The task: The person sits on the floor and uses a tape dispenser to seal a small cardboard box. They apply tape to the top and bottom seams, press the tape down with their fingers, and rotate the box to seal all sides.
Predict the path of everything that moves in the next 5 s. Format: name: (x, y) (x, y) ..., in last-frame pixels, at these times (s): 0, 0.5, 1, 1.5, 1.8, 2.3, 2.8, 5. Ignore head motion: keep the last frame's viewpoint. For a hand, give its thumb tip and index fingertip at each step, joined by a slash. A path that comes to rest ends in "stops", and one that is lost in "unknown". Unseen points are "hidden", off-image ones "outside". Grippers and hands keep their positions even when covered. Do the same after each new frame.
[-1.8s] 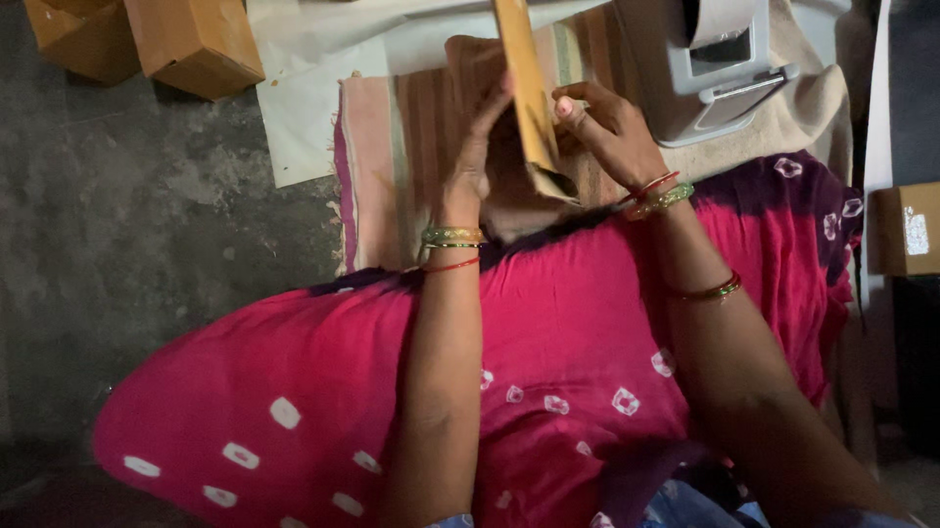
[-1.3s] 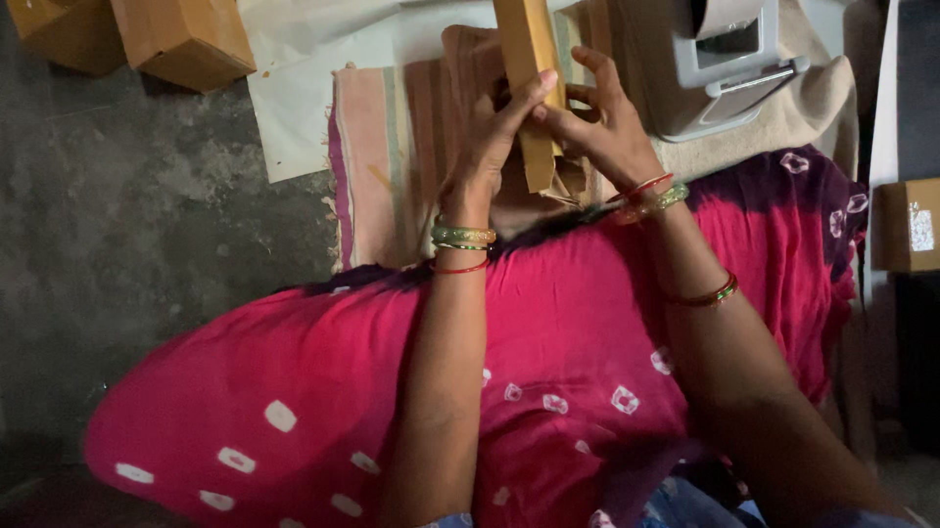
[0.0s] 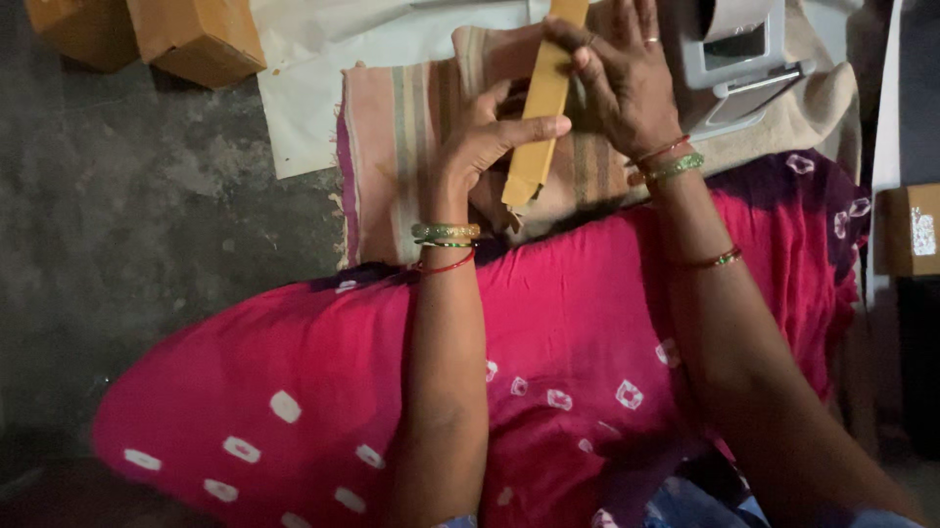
small brown cardboard box: (545, 95) (535, 95) (543, 94) (566, 85) (551, 98) (544, 94) (540, 89) (529, 90)
left hand: (555, 127)/(532, 86) (550, 125)/(511, 86) (559, 130)/(506, 84) (544, 170)/(543, 112) (540, 158)/(523, 93) (554, 132)/(513, 82) (506, 100)/(512, 90) (540, 147)/(519, 110)
right hand: (577, 58)/(553, 29) (561, 37)/(541, 20) (550, 63)/(543, 36) (534, 115)/(514, 100) (561, 34)/(552, 6) (561, 65)/(580, 22) (568, 91)/(600, 2) unknown

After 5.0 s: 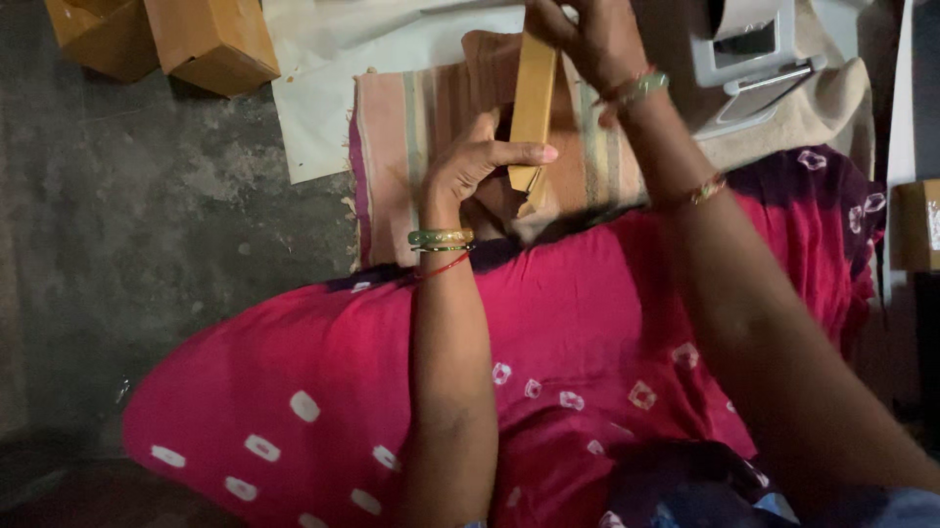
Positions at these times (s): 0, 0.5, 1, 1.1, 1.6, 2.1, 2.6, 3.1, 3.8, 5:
small brown cardboard box: (533, 97) (536, 93) (522, 79) (520, 77) (492, 84) (524, 93) (544, 115) (553, 116) (544, 124) (554, 133)
left hand: (544, 152)/(524, 116) (543, 150)/(498, 105) (456, 80)/(452, 47) (471, 79)/(453, 50) (490, 132)/(477, 75) (469, 90)/(410, 29) (466, 68)/(490, 42) (500, 66)/(471, 28) (527, 89)/(512, 52) (541, 77)/(523, 50)

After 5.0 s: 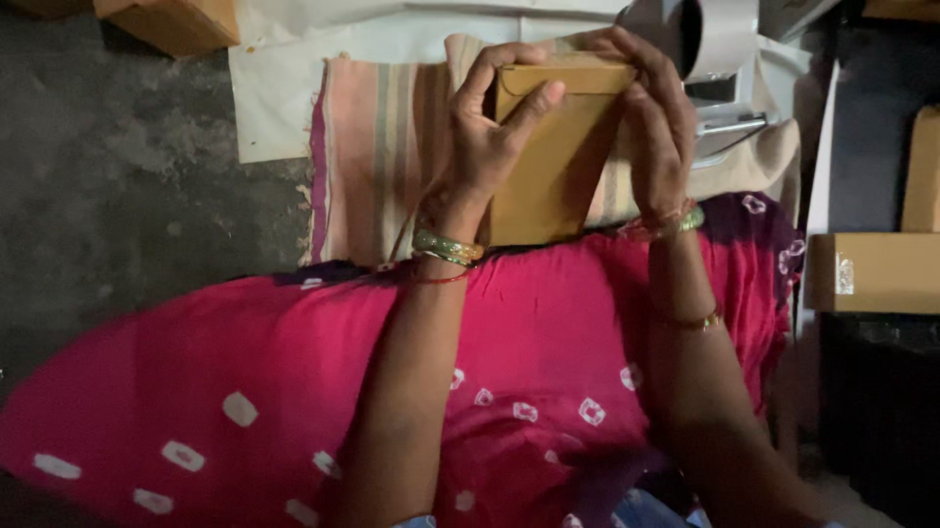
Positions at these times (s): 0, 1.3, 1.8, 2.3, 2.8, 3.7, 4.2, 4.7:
small brown cardboard box: (555, 147) (555, 155) (554, 156) (564, 160) (567, 156) (572, 155) (568, 157) (581, 159)
left hand: (553, 87)/(538, 57) (549, 90)/(530, 66) (545, 92)/(528, 67) (546, 98)/(537, 76) (541, 100)/(543, 73) (547, 109)/(556, 82) (572, 116)/(562, 93) (574, 110)/(570, 90)
right hand: (640, 99)/(639, 56) (774, 136)/(773, 134) (733, 153)/(745, 159) (765, 153)/(773, 162) (774, 177)/(780, 169) (588, 114)/(674, 77) (592, 128)/(705, 77) (595, 104)/(681, 43)

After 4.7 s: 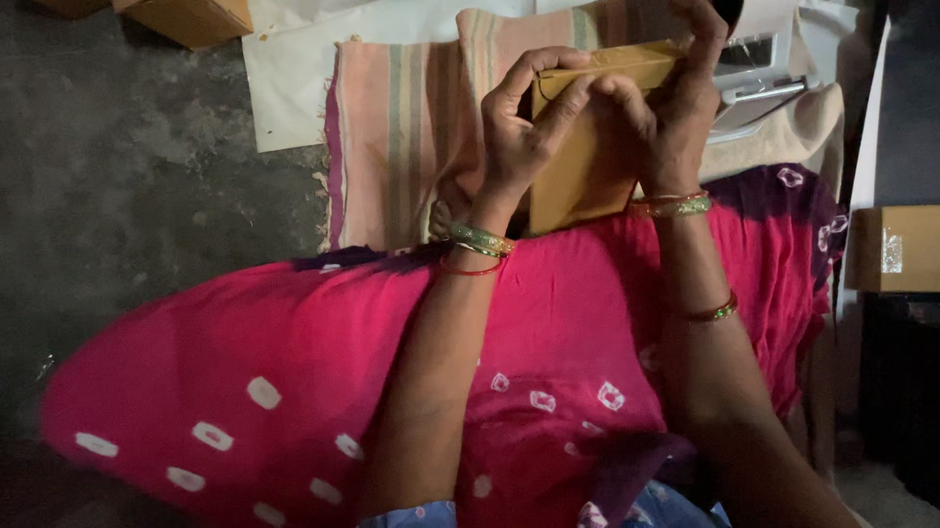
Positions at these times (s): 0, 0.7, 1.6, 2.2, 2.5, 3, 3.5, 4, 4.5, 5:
small brown cardboard box: (592, 135) (585, 131) (589, 143) (523, 97) (527, 175) (577, 98) (581, 102) (587, 105) (590, 104) (580, 104)
left hand: (584, 84)/(579, 65) (573, 87)/(557, 33) (571, 83)/(576, 57) (413, 58)/(422, 59) (485, 87)/(490, 101) (541, 67)/(496, 12) (559, 74)/(507, 20) (576, 86)/(529, 23) (559, 77)/(527, 31) (537, 56)/(522, 17)
right hand: (605, 78)/(695, 9) (607, 102)/(675, 23) (682, 63)/(652, 39) (610, 172)/(617, 60) (599, 161)/(608, 90) (610, 102)/(662, 42) (631, 79)/(680, 25) (682, 17)/outside (696, 48)/(712, 22) (638, 87)/(654, 52)

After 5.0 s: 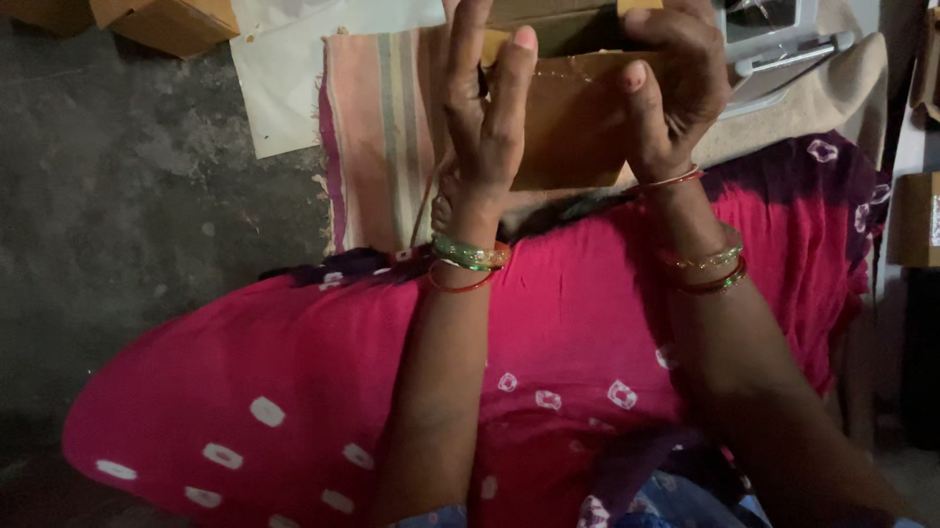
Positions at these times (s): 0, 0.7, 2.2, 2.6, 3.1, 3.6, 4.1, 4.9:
left hand: (520, 45)/(502, 0) (555, 64)/(513, 11) (565, 75)/(536, 44) (562, 83)/(541, 47) (527, 67)/(531, 36) (560, 60)/(536, 47) (564, 69)/(540, 49) (563, 69)/(543, 46)
right hand: (637, 73)/(657, 29) (661, 49)/outside (611, 60)/(616, 53) (597, 87)/(618, 60) (630, 44)/(650, 14) (660, 41)/(665, 17) (802, 19)/(816, 11) (785, 83)/(792, 81)

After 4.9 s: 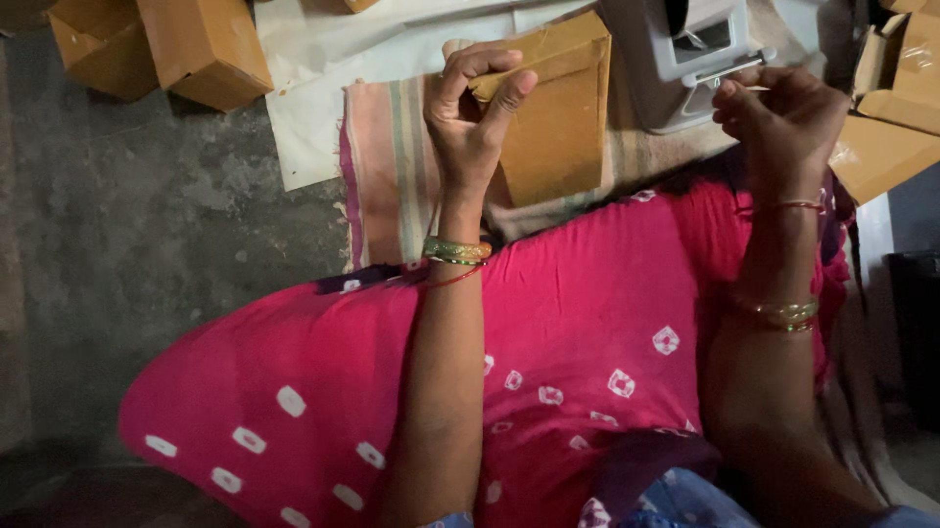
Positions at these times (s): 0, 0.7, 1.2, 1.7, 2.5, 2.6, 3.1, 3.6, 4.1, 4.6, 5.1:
small brown cardboard box: (549, 111) (546, 110) (548, 110) (555, 113) (549, 112) (548, 114) (553, 113) (555, 115) (537, 109) (510, 121) (520, 112)
left hand: (530, 79)/(513, 64) (527, 78)/(510, 65) (526, 81)/(511, 66) (530, 82)/(520, 68) (544, 103)/(524, 77) (552, 101)/(518, 83) (538, 84)/(527, 81) (549, 100)/(525, 73) (491, 85)/(476, 55) (414, 136)/(420, 119) (415, 97)/(433, 78)
right hand: (727, 84)/(732, 81) (731, 97)/(744, 99) (719, 102)/(732, 100) (705, 117)/(715, 118) (555, 93)/(603, 78) (557, 102)/(654, 45) (562, 73)/(577, 45) (566, 86)/(594, 48) (588, 88)/(615, 27) (580, 118)/(599, 69) (575, 97)/(608, 45)

